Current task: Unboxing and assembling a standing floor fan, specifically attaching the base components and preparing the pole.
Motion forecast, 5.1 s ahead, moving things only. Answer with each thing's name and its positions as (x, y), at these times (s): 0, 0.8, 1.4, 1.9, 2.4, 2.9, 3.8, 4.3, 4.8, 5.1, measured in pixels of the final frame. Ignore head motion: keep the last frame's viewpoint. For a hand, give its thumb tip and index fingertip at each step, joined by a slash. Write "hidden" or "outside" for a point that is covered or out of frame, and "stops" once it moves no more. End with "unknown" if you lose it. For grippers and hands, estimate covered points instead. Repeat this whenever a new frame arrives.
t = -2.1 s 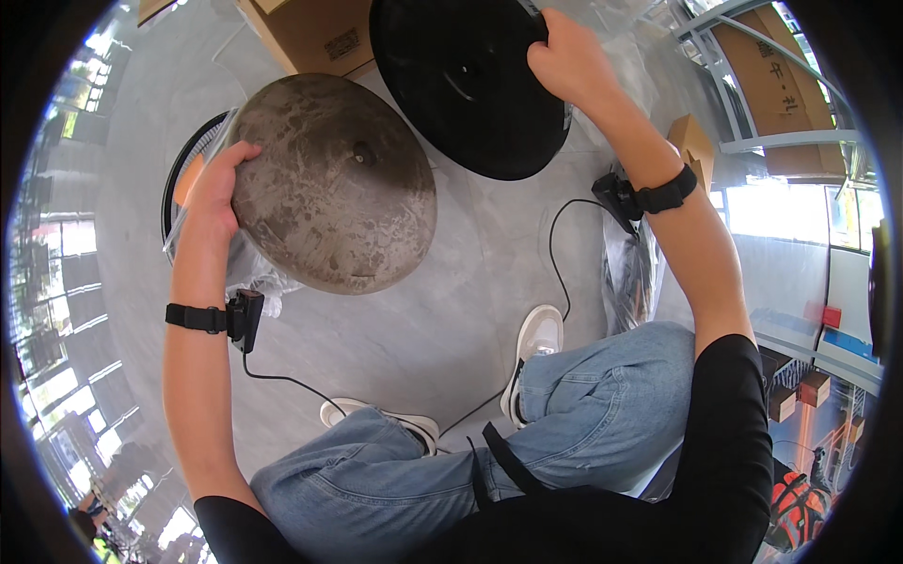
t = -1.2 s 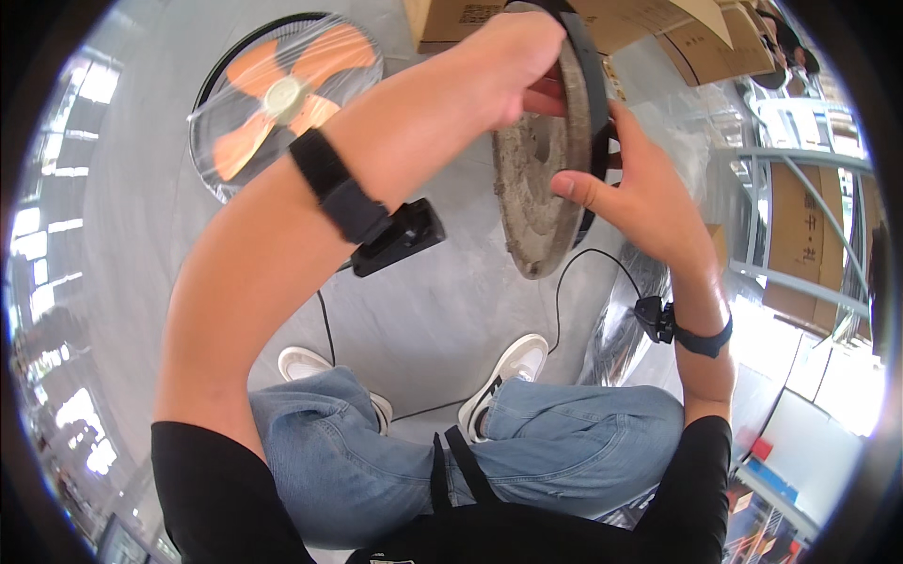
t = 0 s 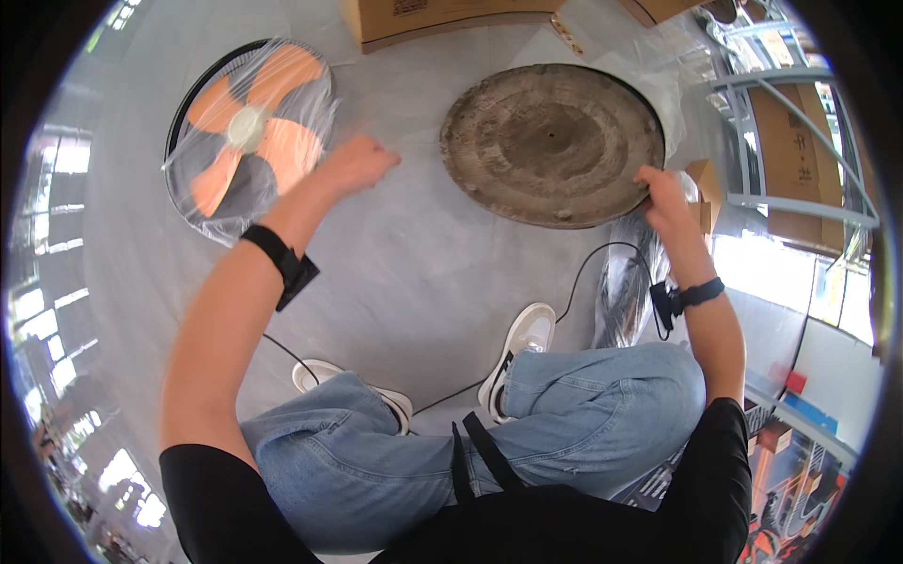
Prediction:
grey concrete weight disc: (552, 142) (484, 196) (489, 190) (485, 189) (491, 181) (498, 189) (527, 124) (524, 137) hidden hidden
glossy black round base cover: (564, 134) (491, 192) (491, 191) (485, 192) (493, 180) (502, 183) (549, 92) (543, 106) (509, 216) (477, 251)
left hand: (395, 155)/(381, 165) (399, 182)/(384, 197) (405, 171)/(394, 187) (407, 173)/(397, 177) (419, 166)/(412, 144) (399, 168)/(394, 140) (414, 86)/(396, 72) (411, 92)/(404, 72) (419, 156)/(436, 132) (365, 209)/(368, 171)
right hand: (636, 169)/(636, 161) (551, 255)/(544, 244) (557, 237)/(547, 241) (547, 244)/(535, 250) (560, 232)/(562, 239) (584, 172)/(581, 153) (622, 154)/(633, 134) (621, 173)/(633, 154) (592, 224)/(579, 230) (583, 229)/(563, 235)

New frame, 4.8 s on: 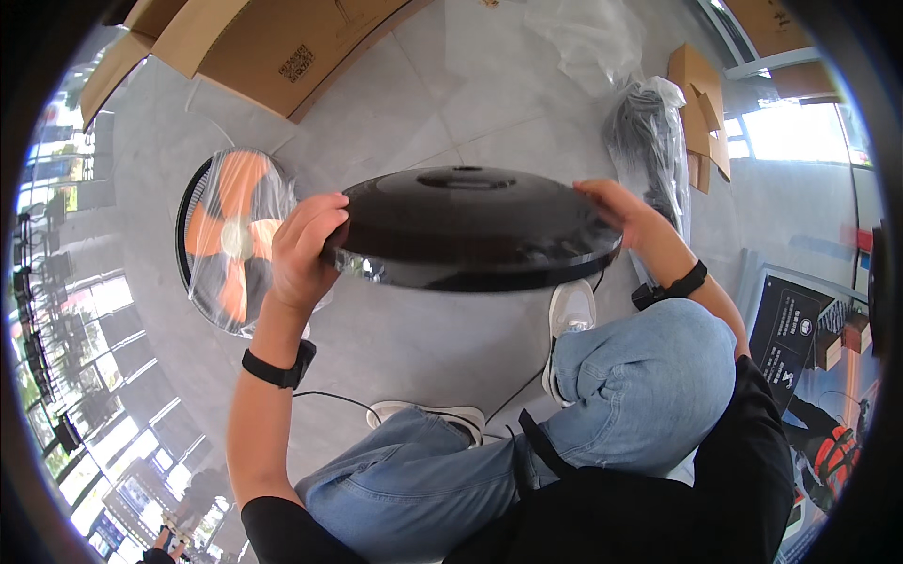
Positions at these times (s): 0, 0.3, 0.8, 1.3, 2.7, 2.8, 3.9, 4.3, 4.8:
glossy black round base cover: (470, 223) (467, 261) (464, 242) (458, 228) stops
left hand: (350, 220)/(343, 199) (350, 269)/(342, 232) (358, 257)/(373, 264) (373, 240)/(368, 251) (389, 247)/(357, 239) (392, 246)/(356, 230) (407, 274)/(398, 196) (412, 270)/(401, 190) (399, 269)/(394, 192)
right hand: (577, 178)/(568, 190) (571, 187)/(554, 202) (544, 181)/(540, 192) (526, 184)/(537, 194) (522, 195)/(540, 166) (516, 200)/(530, 162) (558, 265)/(550, 228) (615, 378)/(624, 353) (552, 378)/(553, 370)

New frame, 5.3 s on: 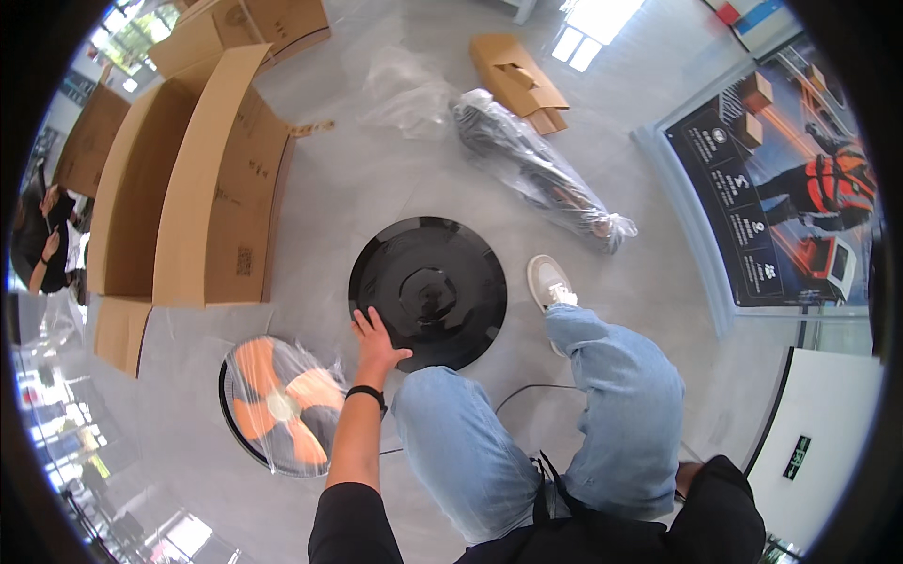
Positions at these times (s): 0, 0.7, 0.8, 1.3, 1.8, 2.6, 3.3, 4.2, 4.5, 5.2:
black metal fan pole: hidden hidden hidden hidden (485, 119) (480, 115) (506, 144) (374, 422) (237, 395) (396, 367)
bubble wrap sleeve: hidden hidden hidden hidden (485, 119) (479, 116) (504, 145) (336, 408) (358, 350) (431, 356)
fan control column in clear plastic bag: (539, 169) (539, 169) (539, 169) (537, 166) (523, 174) (485, 191) stops
left hand: (409, 348)/(367, 302) (380, 329)/(358, 312) (363, 346)/(345, 331) (346, 416)/(319, 399) (353, 478)/(320, 460) (428, 445)/(393, 421) (451, 433)/(412, 405) (272, 419)/(262, 397) (395, 351)/(357, 328) (440, 351)/(401, 339)
right hand: (567, 356)/(565, 348) (655, 333)/(640, 327) (615, 233)/(611, 217) (551, 215)/(553, 172) (540, 229)/(533, 197) (504, 153)/(503, 136) (542, 194)/(542, 196) (520, 348)/(505, 324) (502, 381)/(455, 370) (466, 357)/(411, 327)

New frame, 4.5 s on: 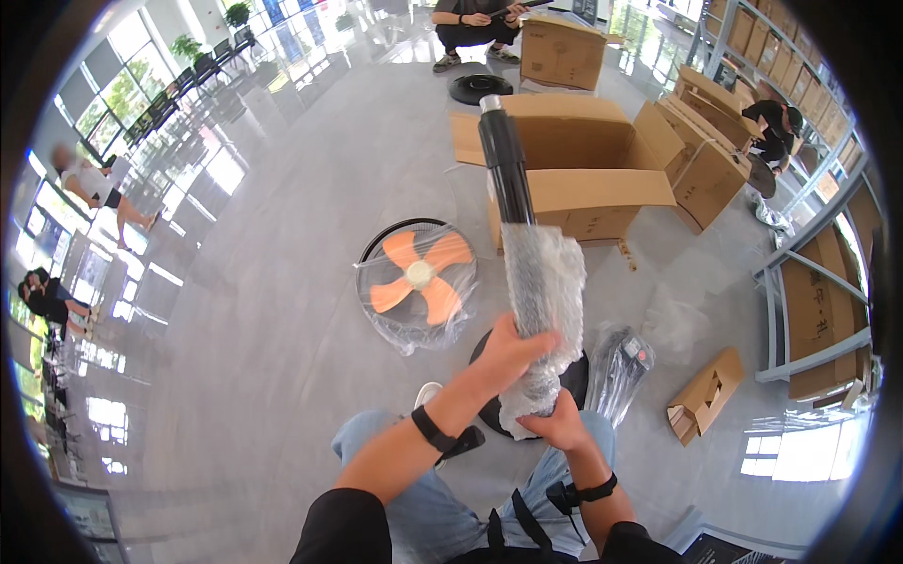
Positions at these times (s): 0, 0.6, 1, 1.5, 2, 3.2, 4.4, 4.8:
black metal fan pole: (523, 254) (563, 330) (607, 354) (651, 392) (644, 481) (678, 442) (546, 306) (527, 311)
bubble wrap sleeve: (545, 317) (537, 353) (511, 346) (523, 369) (433, 422) (453, 323) stops
left hand: (553, 335)/(553, 315) (551, 362)/(553, 339) (541, 368)/(544, 346) (523, 372)/(543, 343) (459, 348)/(462, 348) (570, 366)/(571, 325) (440, 238)/(460, 245) (427, 239)/(439, 250)
right hand: (518, 418)/(517, 387) (516, 400)/(530, 358) (614, 352)/(632, 312) (774, 402)/(763, 395) (764, 455)/(756, 436) (746, 480)/(743, 473) (584, 339)/(599, 311) (561, 352)/(588, 313)

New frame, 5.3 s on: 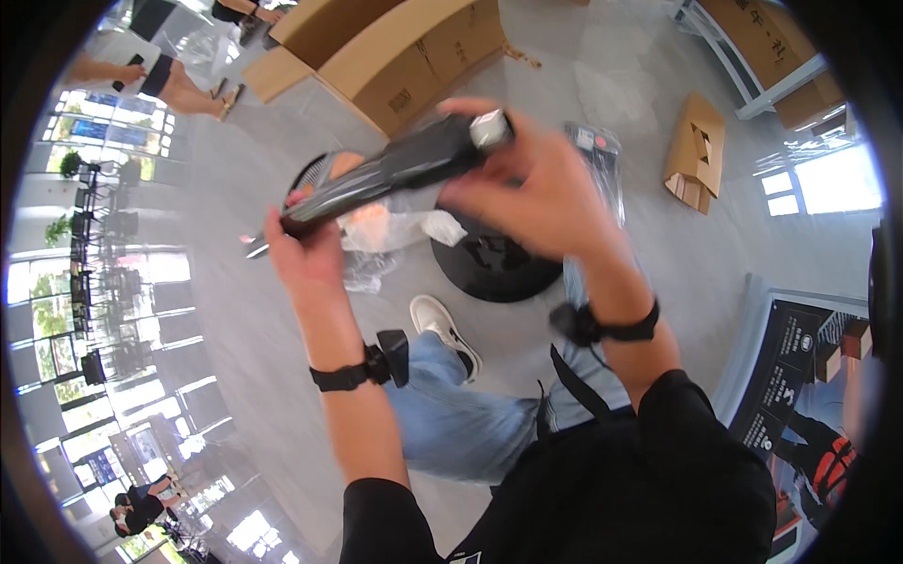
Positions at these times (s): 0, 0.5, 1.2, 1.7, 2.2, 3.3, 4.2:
black metal fan pole: (378, 178) (336, 185) (520, 173) (534, 170) (506, 189) (486, 210) (418, 217)
left hand: (274, 203)/(291, 199) (358, 154)/(340, 157) (435, 208)/(416, 180) (423, 207)/(394, 169) (425, 214)/(396, 174) (479, 210)/(469, 187) (269, 162)/(283, 148)
right hand: (462, 188)/(456, 132) (493, 155)/(482, 133) (493, 166)/(500, 157) (522, 151)/(529, 142) (481, 188)/(489, 184) (466, 221)/(466, 194) (552, 311)/(537, 294)

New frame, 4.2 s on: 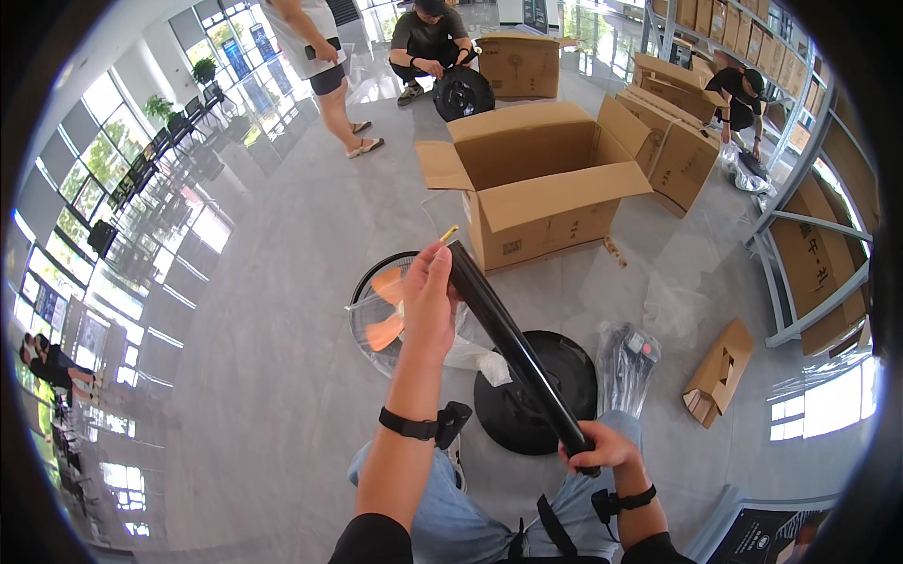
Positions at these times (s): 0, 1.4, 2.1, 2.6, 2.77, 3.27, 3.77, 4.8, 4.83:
black metal fan pole: (518, 352) (488, 305) (483, 329) (505, 325) (511, 322) (534, 322) (544, 370) (530, 385) (555, 382)
fan control column in clear plastic bag: (626, 372) (626, 372) (630, 399) (625, 404) (619, 403) (617, 405) (615, 400) (614, 398) (638, 396)
left hand: (441, 248)/(450, 243) (511, 313)/(505, 304) (497, 359)/(494, 345) (511, 360)/(508, 345) (515, 362)/(512, 345) (530, 378)/(524, 360) (528, 412)/(521, 398) (520, 403)/(508, 386) (521, 404)/(509, 387)
right hand: (570, 462)/(563, 446) (629, 422)/(640, 420) (620, 427)/(624, 429) (646, 412)/(649, 411) (646, 439)/(652, 437) (608, 487)/(616, 481) stops

